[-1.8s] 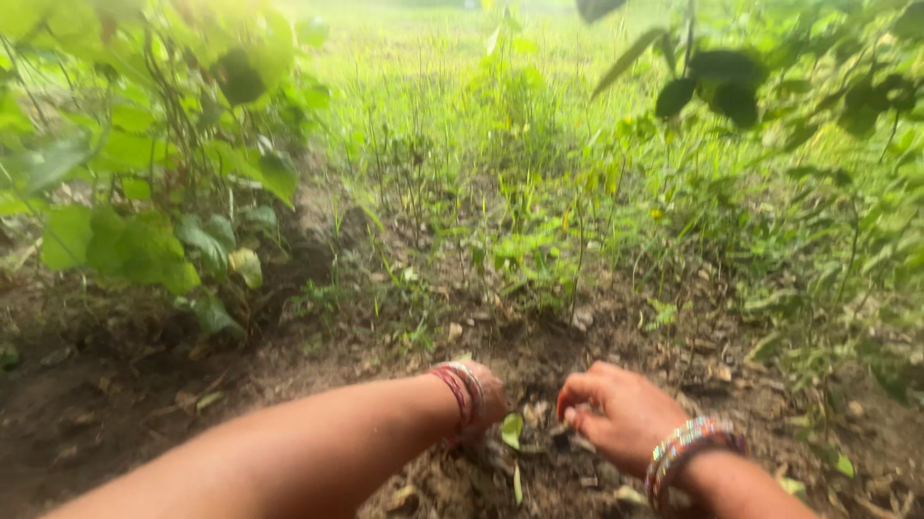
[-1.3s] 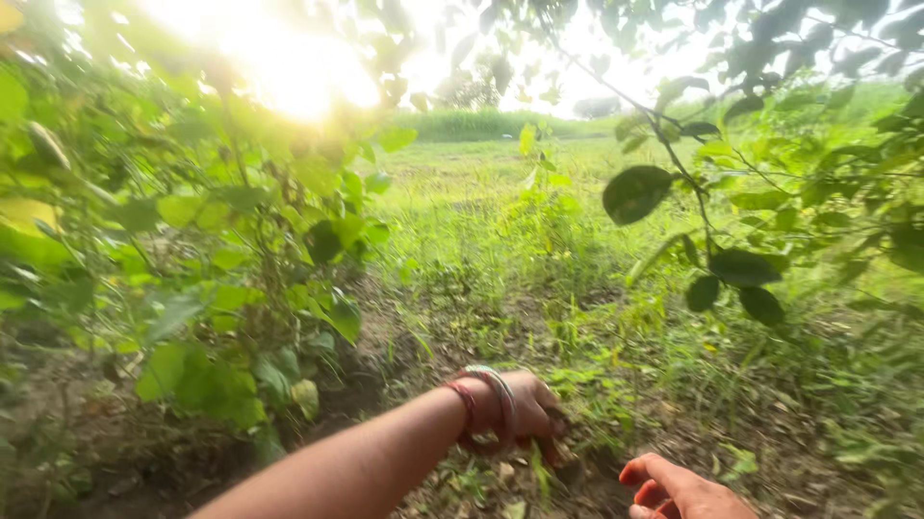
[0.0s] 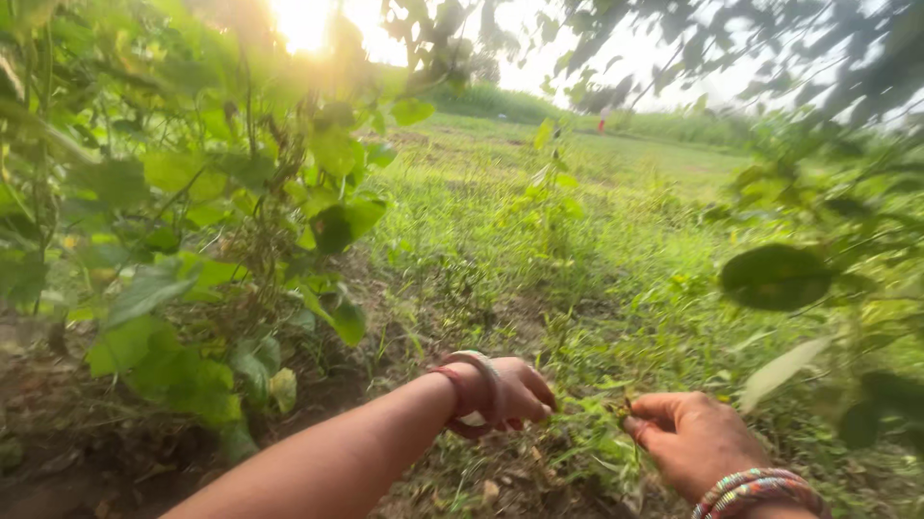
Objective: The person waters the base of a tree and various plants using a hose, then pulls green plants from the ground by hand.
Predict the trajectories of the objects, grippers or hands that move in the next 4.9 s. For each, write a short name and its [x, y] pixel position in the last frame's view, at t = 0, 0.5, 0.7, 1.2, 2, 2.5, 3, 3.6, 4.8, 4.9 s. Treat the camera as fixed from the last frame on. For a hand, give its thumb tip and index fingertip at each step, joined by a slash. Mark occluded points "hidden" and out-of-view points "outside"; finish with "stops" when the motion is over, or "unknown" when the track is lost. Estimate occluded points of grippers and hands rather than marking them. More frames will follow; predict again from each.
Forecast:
bunch of green weeds: [603, 430] [600, 478] [614, 502] outside [610, 502] [616, 518] outside [663, 489] [692, 508] [684, 511]
left hand: [545, 413]/[550, 405] [523, 502]/[535, 496] outside/[552, 503] [520, 511]/[526, 493] outside outside outside [565, 458]/[574, 460] [561, 482]/[593, 485] [550, 496]/[571, 496]
right hand: [632, 428]/[639, 412] [625, 483]/[621, 466] [638, 507]/[637, 494] outside/[632, 509] [640, 508]/[635, 488] outside/[641, 504] outside [683, 489]/[695, 462] [696, 495]/[693, 501] [685, 497]/[681, 501]

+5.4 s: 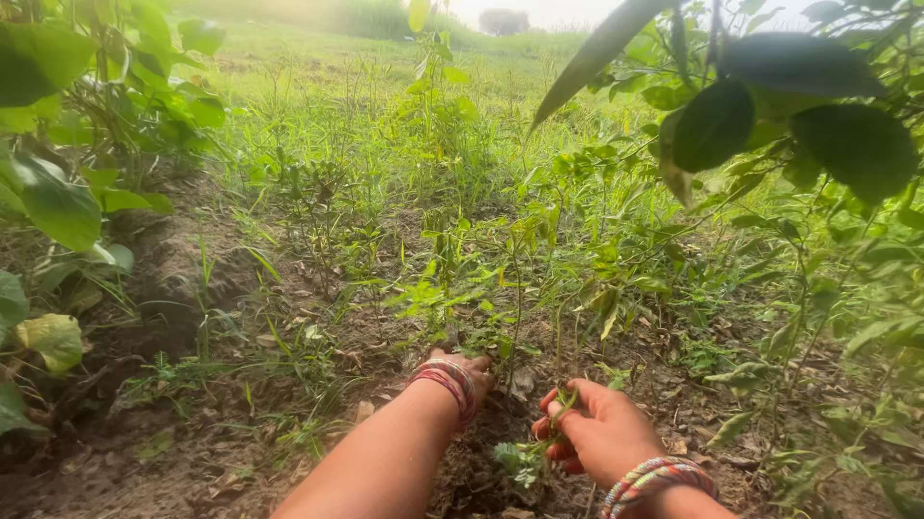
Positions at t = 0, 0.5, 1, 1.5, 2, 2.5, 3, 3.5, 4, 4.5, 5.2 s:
bunch of green weeds: [546, 430] [537, 435] [556, 449] [574, 435] [528, 398] [458, 319] [465, 354] [488, 387] [461, 339] [458, 324] [467, 336]
left hand: [454, 419]/[483, 390] [436, 404]/[471, 347] [449, 439]/[450, 424] [433, 455]/[438, 444] [517, 356]/[506, 380] [416, 395]/[464, 366] [346, 395]/[362, 390] [307, 467]/[326, 448] [391, 350]/[390, 351] [397, 358]/[409, 348] [325, 387]/[358, 371]
right hand: [551, 400]/[546, 412] [542, 403]/[538, 417] [560, 427]/[552, 431] [574, 424]/[566, 426] [506, 365]/[522, 366] [461, 302]/[487, 300] [479, 352]/[489, 335] [486, 390]/[491, 389] [470, 363]/[469, 356] [430, 325]/[443, 319] [461, 351]/[460, 365]

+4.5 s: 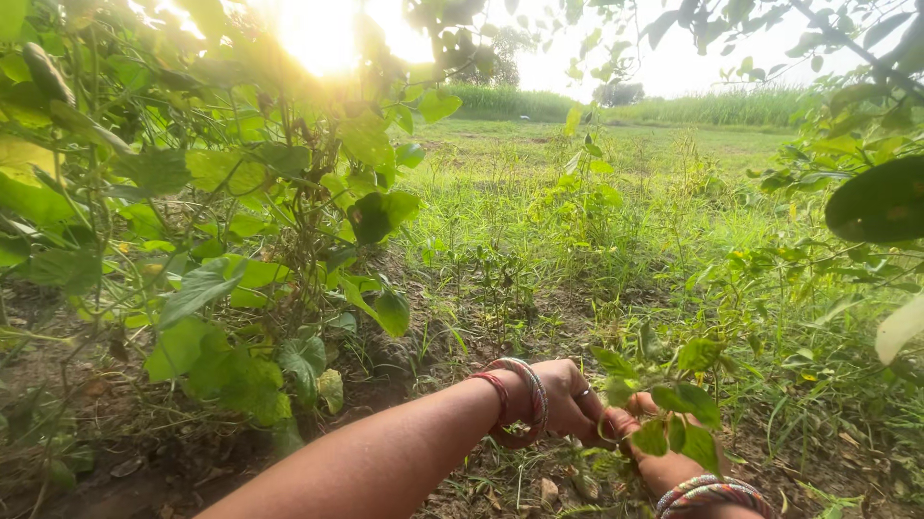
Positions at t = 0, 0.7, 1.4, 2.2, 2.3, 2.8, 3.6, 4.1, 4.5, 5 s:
bunch of green weeds: [647, 415] [657, 429] [687, 503] outside outside [672, 464] [633, 474] [656, 504] [665, 461] [676, 498]
left hand: [595, 442]/[603, 434] [514, 457]/[540, 446] [539, 504]/[539, 485] [522, 493]/[518, 485] [542, 498]/[541, 495] [514, 408]/[535, 417] [466, 502]/[468, 487] outside/[470, 508] [550, 437]/[551, 429] outside/[544, 498]
right hand: [614, 412]/[622, 407] [653, 444]/[648, 457] [679, 495]/outside [693, 515]/outside [694, 516]/outside [666, 485]/[672, 510] [626, 463]/[629, 493] [646, 476]/[649, 506] [653, 464]/[658, 490] [669, 493]/outside

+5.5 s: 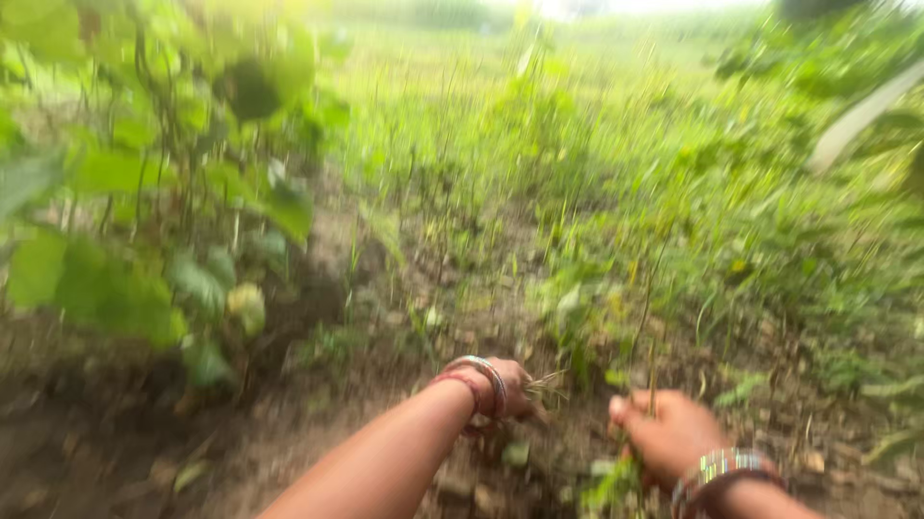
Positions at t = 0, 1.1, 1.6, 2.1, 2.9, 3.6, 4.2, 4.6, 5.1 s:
bunch of green weeds: [612, 404] [558, 345] [574, 381] [608, 405] [613, 374] [658, 411] [622, 422] [685, 433] [647, 383]
pile of dry leaves: hidden hidden hidden hidden hidden [575, 494] [612, 480] stops
left hand: [501, 422]/[511, 407] [527, 259]/[517, 303] [412, 343]/[398, 345] [432, 396]/[390, 393] [438, 385]/[438, 365] [523, 472]/[533, 452] [508, 426]/[517, 414] [503, 426]/[519, 410] [508, 344]/[516, 336]
right hand: [612, 406]/[622, 418] [570, 342]/[592, 341] [567, 365]/[581, 364] [589, 386]/[601, 391] [607, 369]/[616, 376] [659, 399]/[666, 405] [644, 414]/[668, 392] [679, 435]/[687, 448] [666, 402]/[683, 390]

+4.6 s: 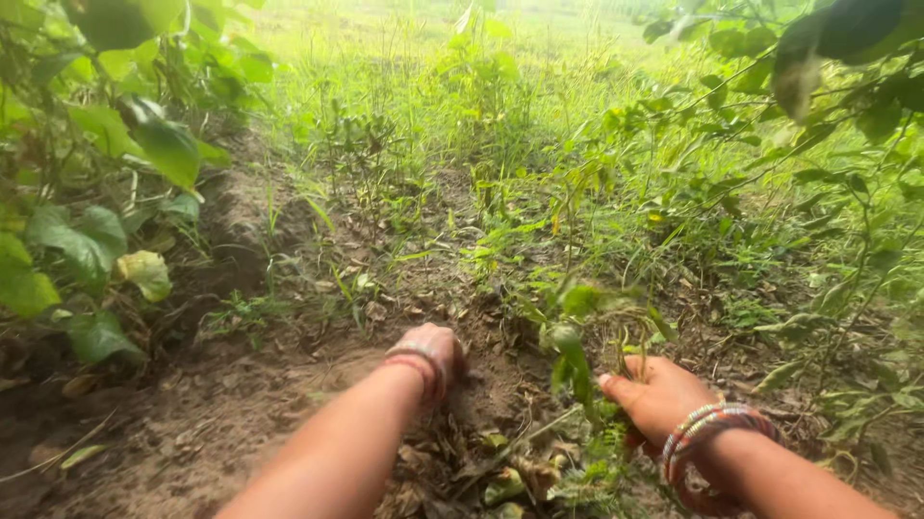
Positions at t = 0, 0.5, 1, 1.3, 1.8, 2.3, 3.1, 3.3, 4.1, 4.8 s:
bunch of green weeds: [603, 378] [575, 336] [559, 325] [567, 344] [592, 345] [612, 358] [638, 375] [649, 388] [644, 390] [678, 388]
pile of dry leaves: [508, 473] [508, 473] [508, 473] [508, 473] [508, 473] [508, 473] [508, 473] [508, 473] [508, 473] [596, 406]
left hand: [438, 385]/[455, 370] [441, 304]/[450, 296] [422, 341]/[442, 323] [433, 347]/[428, 338] [483, 399]/[501, 386] [509, 352]/[491, 350] [494, 361]/[494, 337] [495, 324]/[494, 326] [527, 359]/[517, 334] [581, 391]/[606, 361]
right hand: [598, 380]/[606, 392] [591, 353]/[607, 341] [559, 339]/[554, 336] [558, 349]/[552, 355] [584, 353]/[589, 342] [612, 354]/[625, 354] [633, 367]/[655, 370] [636, 376]/[656, 386] [629, 365]/[647, 378] [684, 378]/[704, 383]

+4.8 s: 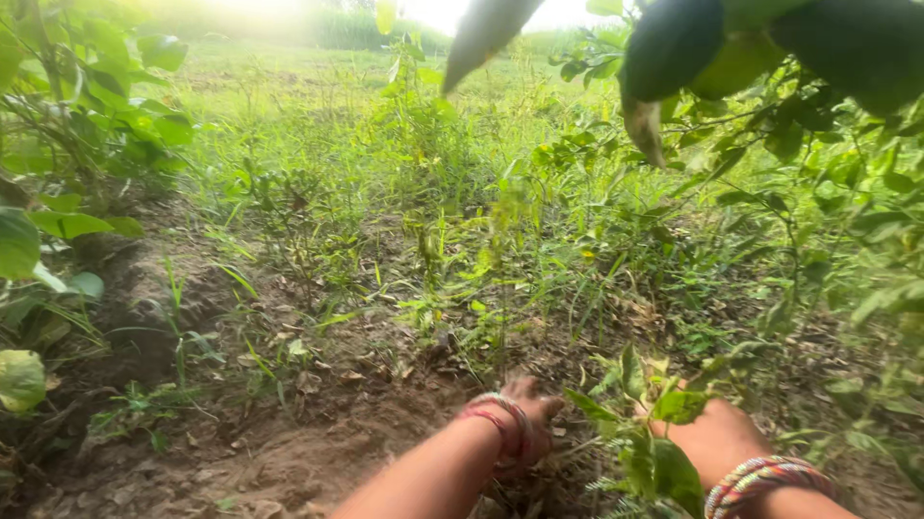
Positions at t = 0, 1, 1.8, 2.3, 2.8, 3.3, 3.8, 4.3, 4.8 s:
bunch of green weeds: [647, 432] [870, 510] [642, 368] [589, 399] [619, 451] [593, 430] [517, 407] [534, 408] [571, 425]
pile of dry leaves: [546, 487] outside outside outside outside outside outside outside outside
left hand: [544, 450]/[569, 411] [544, 497]/[561, 472] [555, 424]/[543, 400] [457, 476]/[448, 449] outside/[470, 506] outside outside/[370, 510] outside outside/[337, 517]
right hand: [650, 422]/[673, 424] [856, 451]/[859, 430] [651, 377]/[666, 352] [594, 376]/[607, 349] [617, 425]/[613, 409] [605, 410]/[605, 388] [544, 403]/[558, 375] [560, 393]/[575, 363] [592, 385]/[611, 349]

